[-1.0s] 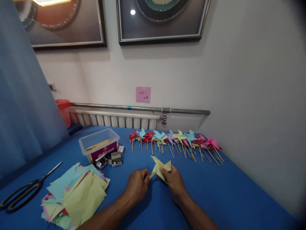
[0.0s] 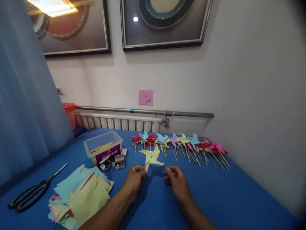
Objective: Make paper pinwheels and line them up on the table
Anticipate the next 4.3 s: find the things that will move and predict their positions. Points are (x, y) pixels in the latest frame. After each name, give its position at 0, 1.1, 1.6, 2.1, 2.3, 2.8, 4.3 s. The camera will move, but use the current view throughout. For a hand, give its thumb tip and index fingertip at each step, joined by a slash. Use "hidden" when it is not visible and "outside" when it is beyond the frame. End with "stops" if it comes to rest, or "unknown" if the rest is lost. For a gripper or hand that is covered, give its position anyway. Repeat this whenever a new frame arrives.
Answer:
yellow paper pinwheel on a stick: (151, 158) (150, 156) (149, 152) (171, 137) stops
yellow square of pinwheel paper: (90, 199) (90, 199) (90, 199) (90, 199) (90, 199) (90, 199) (91, 192)
left hand: (149, 171)/(145, 172) (153, 169)/(149, 173) (151, 169)/(149, 172) (156, 174)/(152, 177) (157, 175)/(153, 179) (157, 178)/(154, 181) (106, 198)/(110, 196)
right hand: (165, 166)/(166, 170) (149, 186)/(148, 190) (155, 181)/(154, 185) (174, 153)/(173, 157) (174, 153)/(172, 156) (170, 152)/(169, 155) (154, 177)/(156, 188)

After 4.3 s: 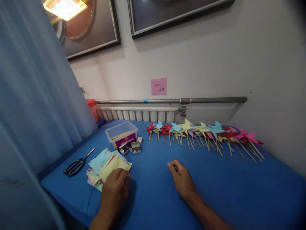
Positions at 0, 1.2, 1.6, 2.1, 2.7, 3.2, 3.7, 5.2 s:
yellow square of pinwheel paper: (115, 167) (144, 157) (173, 160) (172, 163) (174, 164) (175, 163) (172, 162) (173, 167)
left hand: (127, 175)/(130, 174) (135, 150)/(133, 153) (167, 154)/(163, 156) (166, 156)/(163, 157) (168, 160)/(171, 164) (170, 163)/(173, 165) (169, 161)/(166, 164) (171, 164)/(166, 166)
right hand: (168, 162)/(171, 171) (167, 161)/(161, 162) (175, 155)/(170, 154) (171, 159)/(170, 158) (174, 157)/(170, 160) (172, 158)/(171, 158) (171, 160)/(169, 160) (173, 157)/(176, 160)

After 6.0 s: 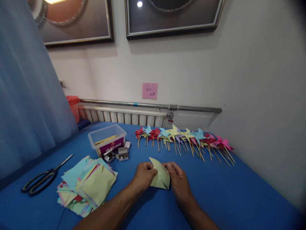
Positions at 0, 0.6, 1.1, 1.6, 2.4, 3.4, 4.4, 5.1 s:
yellow square of pinwheel paper: (160, 174) (160, 175) (160, 175) (160, 174) (160, 173) (158, 173) (153, 169) (153, 169)
left hand: (156, 171)/(154, 171) (158, 172)/(154, 173) (160, 171)/(155, 172) (161, 170)/(155, 172) (159, 169)/(154, 170) (158, 169)/(153, 170) (151, 165)/(150, 165) (152, 166)/(150, 166)
right hand: (166, 163)/(162, 167) (160, 166)/(162, 165) (160, 168)/(162, 164) (160, 167)/(163, 163) (160, 167)/(158, 167) (158, 168)/(156, 168) (160, 173)/(154, 168) (160, 170)/(159, 171)

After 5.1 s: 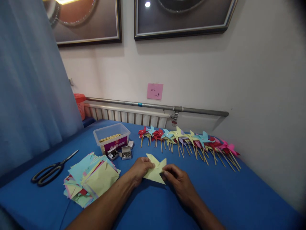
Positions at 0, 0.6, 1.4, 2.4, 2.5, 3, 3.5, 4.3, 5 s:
left hand: (156, 166)/(153, 165) (158, 169)/(156, 169) (163, 170)/(158, 171) (156, 162)/(151, 164) (157, 163)/(150, 164) (158, 163)/(152, 165) (160, 165)/(156, 166) (160, 166)/(156, 168) (162, 166)/(156, 169)
right hand: (164, 170)/(162, 171) (163, 170)/(162, 174) (162, 168)/(164, 171) (159, 181)/(155, 169) (157, 179)/(155, 172) (162, 174)/(157, 173) (162, 169)/(160, 174) (162, 169)/(164, 177) (161, 169)/(164, 176)

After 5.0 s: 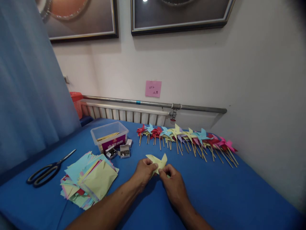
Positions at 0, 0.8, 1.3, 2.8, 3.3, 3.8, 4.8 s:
right hand: (159, 167)/(163, 174) (160, 165)/(159, 164) (159, 165)/(157, 165) (162, 164)/(160, 162) stops

